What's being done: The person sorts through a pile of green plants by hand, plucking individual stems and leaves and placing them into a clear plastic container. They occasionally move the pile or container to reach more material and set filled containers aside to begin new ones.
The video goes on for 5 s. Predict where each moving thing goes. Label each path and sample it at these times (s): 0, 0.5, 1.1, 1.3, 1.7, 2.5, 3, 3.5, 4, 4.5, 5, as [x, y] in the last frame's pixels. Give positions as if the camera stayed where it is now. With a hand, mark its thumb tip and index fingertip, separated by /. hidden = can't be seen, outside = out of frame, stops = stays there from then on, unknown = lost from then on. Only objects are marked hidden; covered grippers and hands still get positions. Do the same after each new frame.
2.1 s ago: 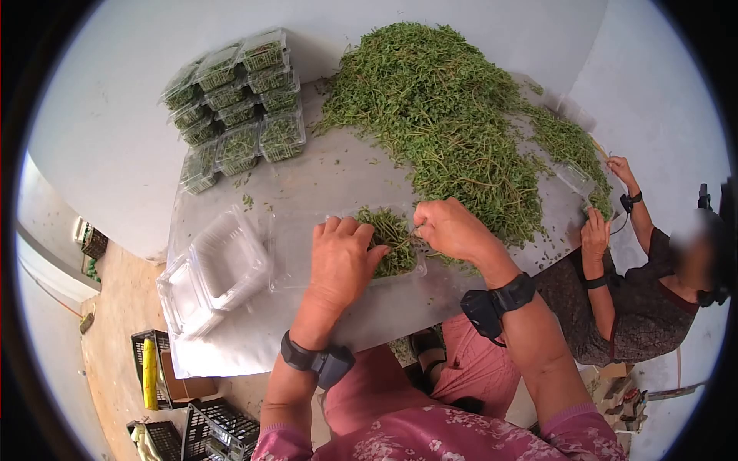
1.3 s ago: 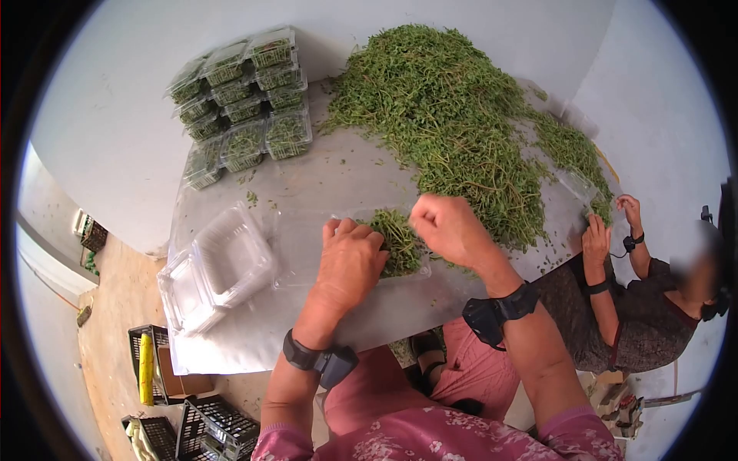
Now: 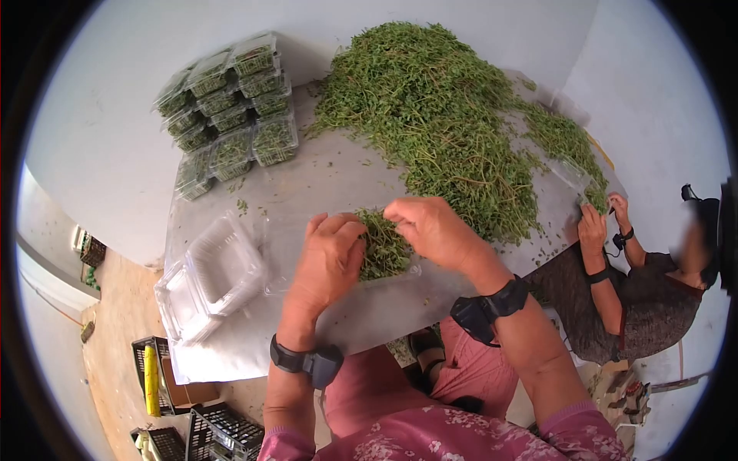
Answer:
green leafy sprig: [384, 221] [380, 245] hidden hidden hidden hidden hidden hidden hidden hidden hidden
green leafy sprig: hidden hidden hidden hidden [434, 217] [440, 239] [442, 223] [427, 211] [380, 221] stops
left hand: [360, 244]/[364, 229] [378, 252]/[375, 238] [376, 256]/[374, 245] [376, 256]/[373, 245] [375, 250]/[371, 234] [392, 264]/[389, 242] [389, 265]/[388, 244] [390, 249]/[383, 228] [373, 231]/[369, 229] [347, 223]/[347, 231] [333, 220]/[331, 217]
right hand: [400, 223]/[392, 214] [391, 246]/[387, 240] [438, 238]/[453, 228] [440, 236]/[451, 229] [434, 207]/[440, 209] [448, 241]/[453, 232] [447, 222]/[456, 219] [430, 202]/[437, 204] [385, 234]/[390, 232] [390, 227]/[391, 219] [397, 224]/[390, 217]

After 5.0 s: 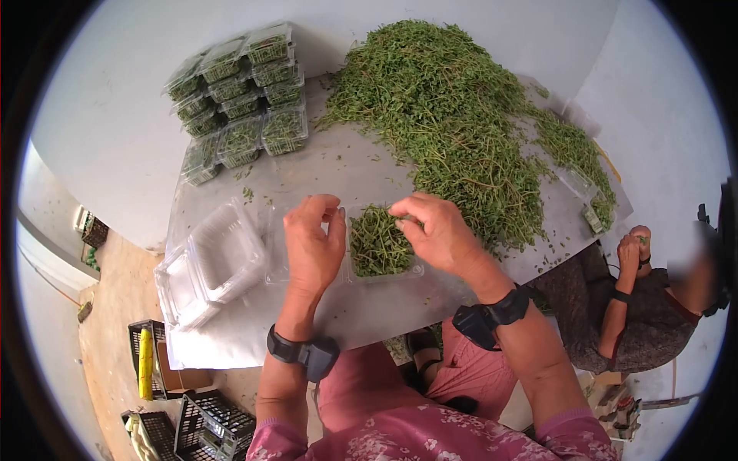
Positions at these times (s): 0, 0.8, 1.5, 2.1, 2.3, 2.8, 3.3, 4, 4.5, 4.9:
small bunch of green stems: hidden hidden hidden hidden hidden [430, 213] [427, 205] [381, 217] [395, 202] [388, 214]
left hand: [340, 213]/[338, 210] [369, 241]/[364, 237] [367, 240]/[363, 238] unknown
right hand: [404, 221]/[397, 214] [469, 224]/[468, 216] [468, 220]/[469, 220] [428, 212]/[437, 205] [423, 219]/[440, 211] [440, 217]/[444, 216] [432, 190]/[436, 194] [389, 208]/[388, 209] [395, 206]/[396, 207] [397, 211]/[401, 208]

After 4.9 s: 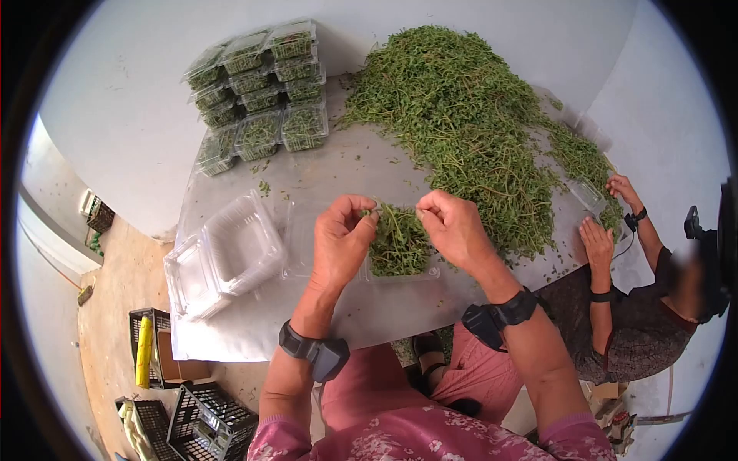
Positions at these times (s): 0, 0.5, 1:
small bunch of green stems: [409, 216] [392, 215] [403, 211]
left hand: [372, 216]/[372, 209] [377, 219]/[378, 209] [401, 233]/[393, 223]
right hand: [419, 213]/[422, 210] [405, 222]/[404, 206] [412, 217]/[409, 200]

